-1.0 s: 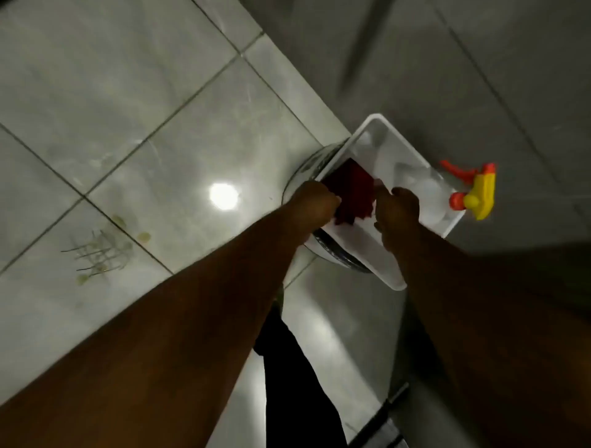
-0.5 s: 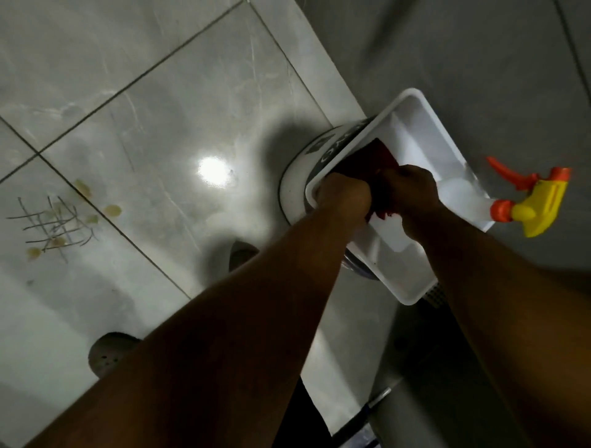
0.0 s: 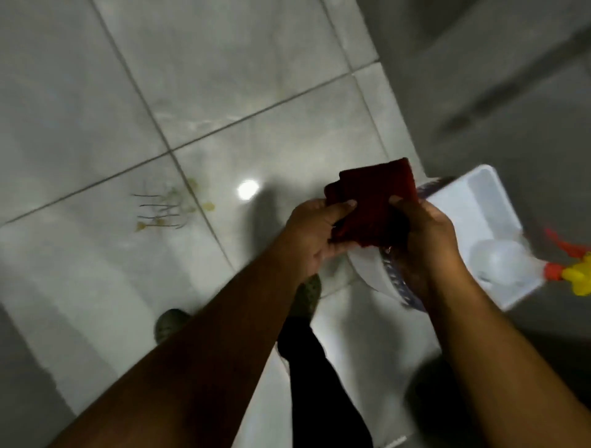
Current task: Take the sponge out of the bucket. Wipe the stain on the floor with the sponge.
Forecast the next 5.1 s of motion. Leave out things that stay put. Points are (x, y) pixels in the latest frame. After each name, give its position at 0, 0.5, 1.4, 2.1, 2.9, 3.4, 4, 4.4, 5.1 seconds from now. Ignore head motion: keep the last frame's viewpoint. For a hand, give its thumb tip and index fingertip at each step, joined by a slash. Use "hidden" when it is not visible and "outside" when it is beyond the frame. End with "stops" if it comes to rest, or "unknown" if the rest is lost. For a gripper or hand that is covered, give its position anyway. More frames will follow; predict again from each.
dark red sponge cloth: (372, 203) (177, 215) (223, 186) (174, 165) (121, 203) (215, 185) (211, 220) (164, 182) (123, 185)
left hand: (353, 204)/(352, 205) (165, 223)/(165, 217) (119, 245)/(86, 231) (111, 252)/(79, 238) (106, 257)/(72, 247) stops
right hand: (392, 201)/(384, 197) (187, 214)/(194, 198) (204, 193)/(229, 174) (158, 175)/(179, 154) (114, 226)/(123, 195) (192, 192)/(224, 176) (198, 243)/(221, 210) (133, 195)/(170, 171) unknown

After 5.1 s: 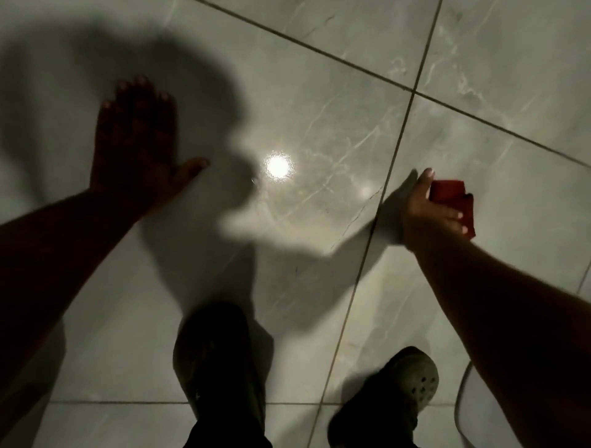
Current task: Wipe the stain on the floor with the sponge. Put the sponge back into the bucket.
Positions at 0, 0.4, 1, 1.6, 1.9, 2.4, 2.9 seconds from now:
dark red sponge cloth: (332, 73) (298, 40) (416, 221) (398, 122) (346, 181) (318, 187) outside
left hand: (204, 160)/(165, 90) (207, 152)/(166, 77) (203, 156)/(161, 92) (203, 155)/(154, 86) (206, 155)/(153, 97) (305, 199)/(288, 191) outside

